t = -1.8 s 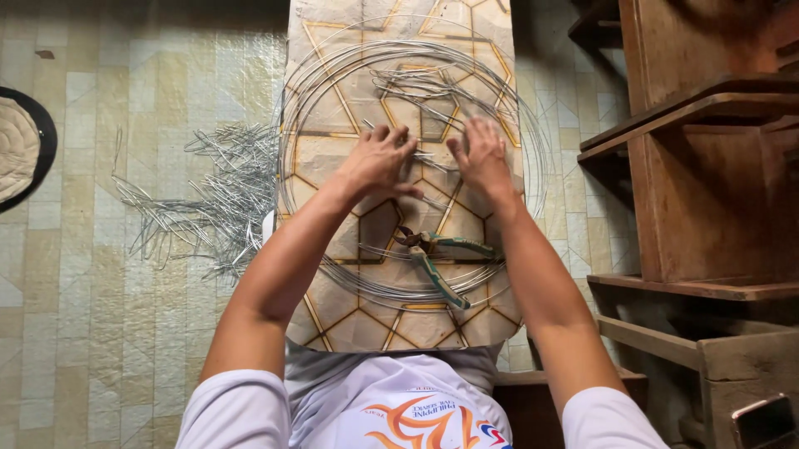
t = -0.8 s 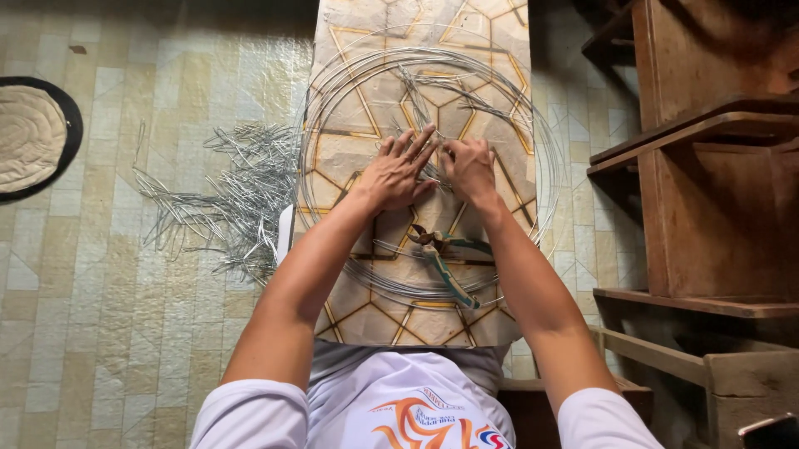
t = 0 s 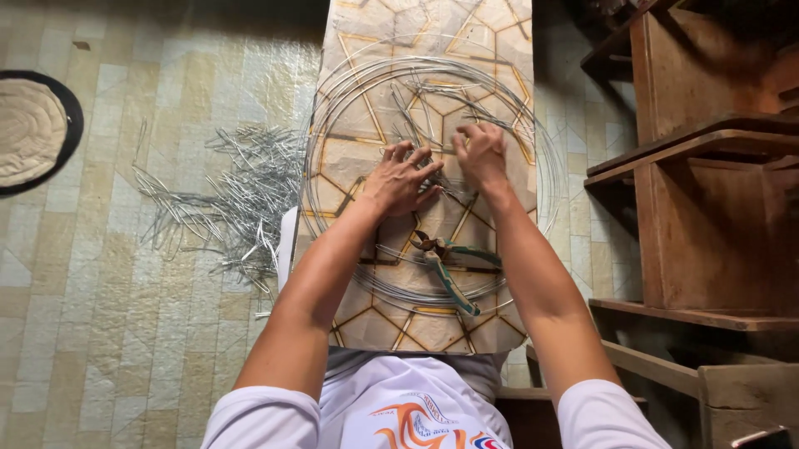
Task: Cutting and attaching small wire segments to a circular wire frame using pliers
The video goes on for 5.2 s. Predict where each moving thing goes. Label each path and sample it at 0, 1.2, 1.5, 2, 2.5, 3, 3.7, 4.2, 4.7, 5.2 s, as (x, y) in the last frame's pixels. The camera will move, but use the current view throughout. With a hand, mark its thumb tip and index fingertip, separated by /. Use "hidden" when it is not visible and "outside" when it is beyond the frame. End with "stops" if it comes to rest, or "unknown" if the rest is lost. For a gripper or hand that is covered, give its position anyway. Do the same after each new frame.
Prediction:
bundle of cut wire segments: (439, 187) (435, 180) (436, 181) (439, 175) stops
left hand: (435, 190)/(438, 166) (430, 189)/(429, 174) (433, 188)/(428, 177) (428, 181)/(432, 138) (432, 184)/(429, 154) (431, 182)/(430, 140) (430, 182)/(428, 171) (427, 175)/(433, 135) (427, 177)/(425, 168) (428, 176)/(425, 167)
right hand: (455, 138)/(457, 133) (425, 114)/(428, 111) (487, 65)/(483, 63) (429, 149)/(423, 137) (515, 180)/(515, 174) (523, 169)/(524, 167) (445, 133)/(445, 122) (452, 152)/(453, 151) (486, 138)/(488, 134) (498, 156)/(500, 147)

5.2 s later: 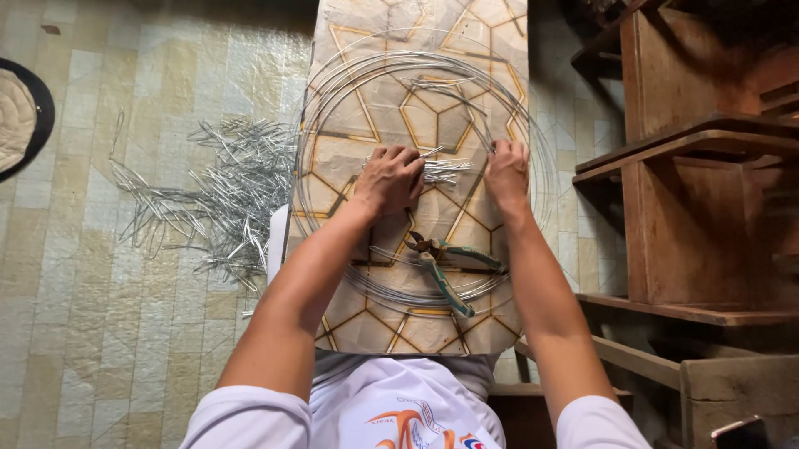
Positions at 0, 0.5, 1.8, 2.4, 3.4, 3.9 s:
right hand: (492, 155)/(493, 146) (500, 173)/(497, 162) (456, 121)/(466, 104) (430, 109)/(438, 106) (431, 183)/(436, 172) (437, 185)/(437, 180)

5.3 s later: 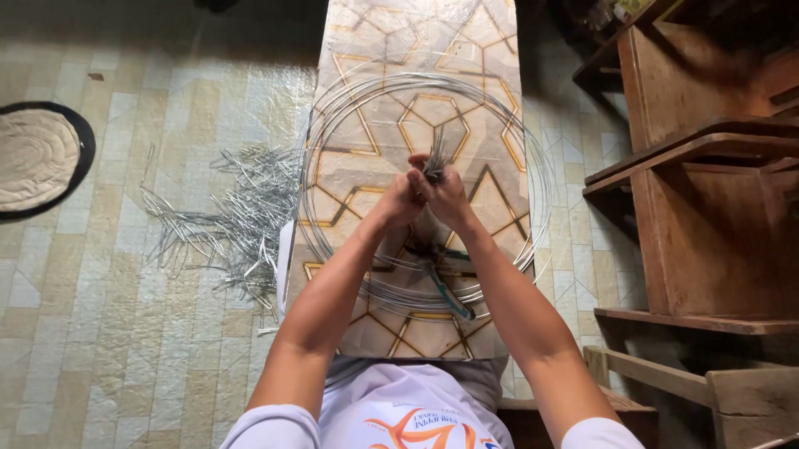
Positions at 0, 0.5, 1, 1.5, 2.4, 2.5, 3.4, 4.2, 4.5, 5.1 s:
bundle of cut wire segments: (434, 162) (198, 151) hidden hidden hidden hidden hidden hidden hidden hidden
green-handled pliers: (444, 269) (444, 269) (444, 269) (438, 262) (463, 186) stops
circular coil of silver wire: (424, 190) (424, 190) (424, 190) (424, 190) (424, 190) (424, 190) (443, 185) (439, 176) (435, 176) (428, 174)
few short wire strands: hidden (394, 263) (394, 263) (400, 268) (401, 238) (398, 239) (388, 160) (401, 203) (404, 224) (384, 226)
left hand: (426, 193)/(428, 188) (230, 165)/(227, 168) (295, 213)/(291, 198) (391, 267)/(389, 262) (388, 245)/(389, 236) (386, 241)/(388, 234) (377, 167)/(377, 164) (382, 212)/(381, 206) (381, 217)/(378, 208) (375, 218)/(381, 204)
right hand: (410, 171)/(412, 159) (460, 200)/(464, 191) (454, 207)/(458, 198) (439, 298)/(448, 272) (480, 327)/(478, 275) (480, 341)/(488, 285) (446, 301)/(442, 296) (438, 273)/(437, 266) (443, 265)/(442, 261) (447, 262)/(445, 257)

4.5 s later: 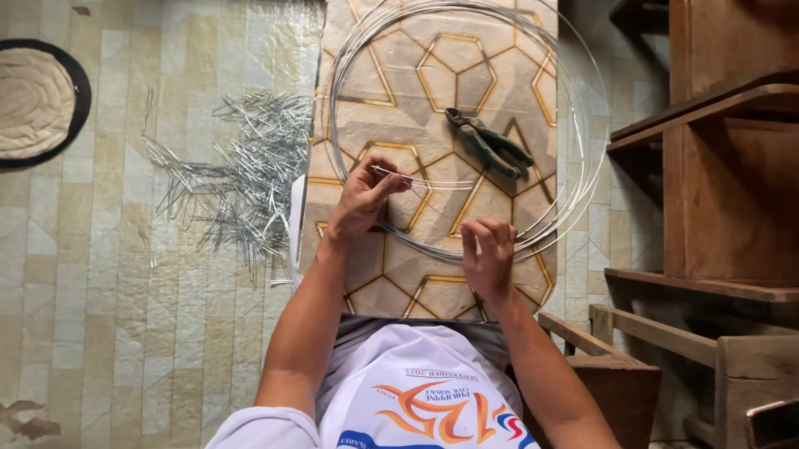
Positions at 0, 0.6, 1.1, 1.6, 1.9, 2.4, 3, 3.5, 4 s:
few short wire strands: (422, 182) (401, 184) (412, 198) (414, 202) (416, 204) (416, 203) (411, 202) (414, 202) (419, 202)
left hand: (399, 175)/(396, 165) (392, 176)/(399, 160) (396, 181)/(403, 171) (395, 179)/(404, 177) (396, 181)/(405, 179) (396, 184)/(403, 178) (392, 177)/(397, 172) (394, 179)/(398, 172) (397, 181)/(411, 172)
right hand: (463, 228)/(463, 224) (467, 225)/(465, 220) (462, 228)/(459, 223) (463, 228)/(456, 223) (463, 228)/(455, 223) (463, 228)/(454, 223) (439, 238)/(444, 216) (432, 230)/(430, 216) (438, 224)/(437, 235)

